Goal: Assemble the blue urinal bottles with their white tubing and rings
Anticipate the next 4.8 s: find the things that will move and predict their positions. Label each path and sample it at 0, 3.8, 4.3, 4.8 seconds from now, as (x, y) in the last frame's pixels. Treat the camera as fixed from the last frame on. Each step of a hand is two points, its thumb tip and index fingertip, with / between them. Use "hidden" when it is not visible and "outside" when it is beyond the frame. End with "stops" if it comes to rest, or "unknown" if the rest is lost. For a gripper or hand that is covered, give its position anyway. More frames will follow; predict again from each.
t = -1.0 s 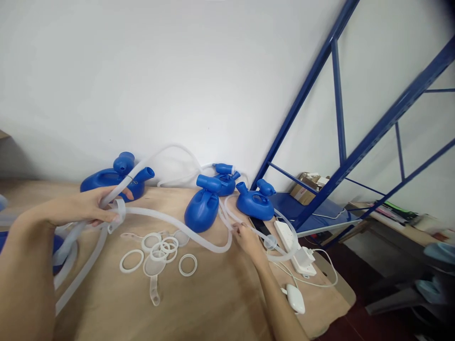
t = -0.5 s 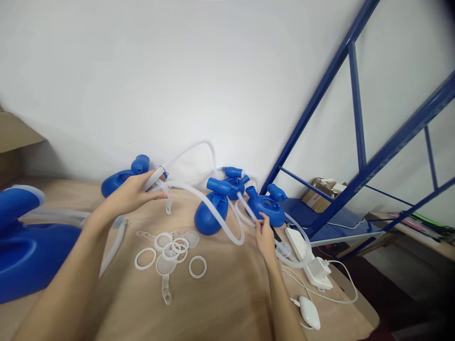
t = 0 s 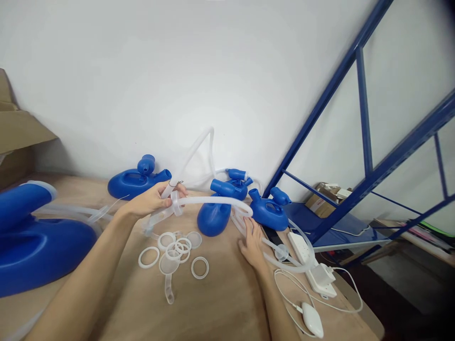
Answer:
translucent white tube: (206, 200) (139, 234) stops
blue urinal bottle: (44, 253) (44, 253) (31, 274) (76, 285)
blue funnel attachment: (23, 203) (23, 203) (32, 216) (87, 229)
translucent cap with tab: (44, 188) (44, 188) (66, 201) (116, 210)
right hand: (240, 236)/(243, 219) (120, 269)/(111, 249) (90, 309)/(94, 276) (96, 239)/(115, 202)

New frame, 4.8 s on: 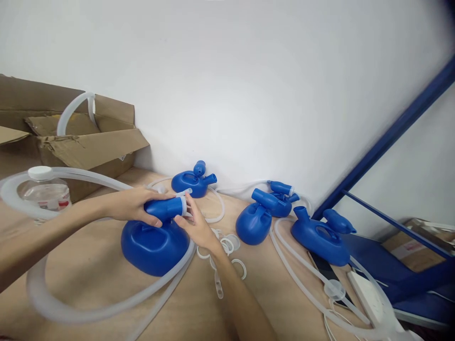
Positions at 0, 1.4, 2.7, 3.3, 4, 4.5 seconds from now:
translucent white tube: (71, 315) (115, 315) stops
blue urinal bottle: (155, 245) (161, 250) (161, 252) stops
translucent cap with tab: (185, 199) (218, 207) (221, 232) stops
white plastic ring: (183, 206) (183, 200) (185, 204) (222, 233) (211, 235) hidden
left hand: (161, 221)/(175, 197) (166, 219)/(175, 192) (160, 226)/(176, 200) (163, 226)/(174, 197) (152, 220)/(163, 193) (145, 215)/(134, 225)
right hand: (174, 216)/(183, 193) (209, 207)/(210, 202) (179, 212)/(193, 215) (214, 232)/(234, 241) (206, 225)/(206, 217) (171, 198)/(174, 190)

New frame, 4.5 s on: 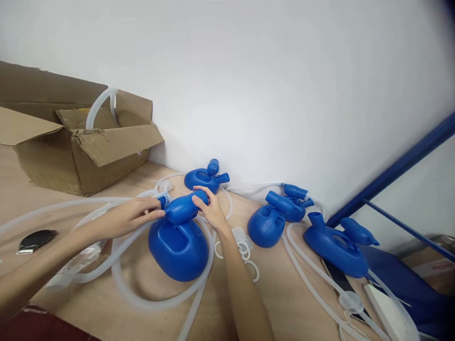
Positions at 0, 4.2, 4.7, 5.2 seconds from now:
blue urinal bottle: (178, 249) (179, 238) stops
blue funnel attachment: (185, 207) (220, 213) (243, 229) (247, 225)
clear plastic water bottle: (87, 254) hidden hidden (120, 181)
translucent cap with tab: (164, 194) (154, 197) stops
right hand: (191, 196)/(192, 188) (217, 213)/(221, 206) (251, 231)/(233, 222) (244, 234)/(246, 207)

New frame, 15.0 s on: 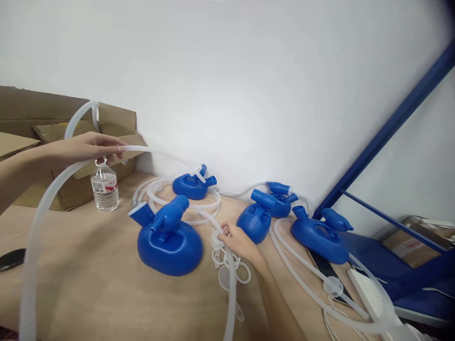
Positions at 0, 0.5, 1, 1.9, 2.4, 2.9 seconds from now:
translucent white tube: (39, 218) (63, 256) (90, 270) (163, 179) (148, 185) (144, 189)
left hand: (125, 152)/(127, 153) (178, 159)/(180, 159) (139, 163)/(147, 159) (163, 187)/(159, 187) (131, 208)/(142, 199) (146, 233)/(148, 213)
right hand: (219, 235)/(218, 231) (232, 193)/(229, 179) (279, 138)/(280, 143) (216, 185)/(216, 187) (216, 197)/(220, 195) (217, 202)/(218, 198)

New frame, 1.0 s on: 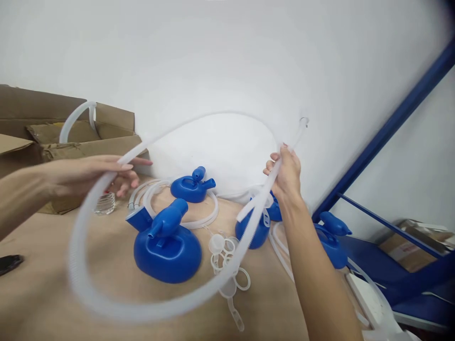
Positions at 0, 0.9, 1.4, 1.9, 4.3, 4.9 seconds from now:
translucent white tube: (82, 279) (161, 181) (146, 187) (141, 192) stops
blue urinal bottle: (168, 254) (168, 254) (168, 254) (168, 256) (210, 240) (285, 305)
blue funnel attachment: (169, 218) (169, 218) (169, 218) (169, 218) (254, 212) (309, 273)
translucent cap with tab: (135, 211) (135, 211) (135, 211) (133, 213) (144, 231) (202, 232)
left hand: (137, 165)/(146, 162) (161, 190)/(157, 189) (127, 212)/(139, 202) (143, 237)/(145, 216) (148, 220)/(127, 237) (227, 251)/(228, 248)
right hand: (280, 142)/(280, 147) (215, 188)/(215, 189) (214, 200)/(219, 198) (216, 205)/(217, 201) (226, 258)/(235, 219) (298, 316)/(308, 293)

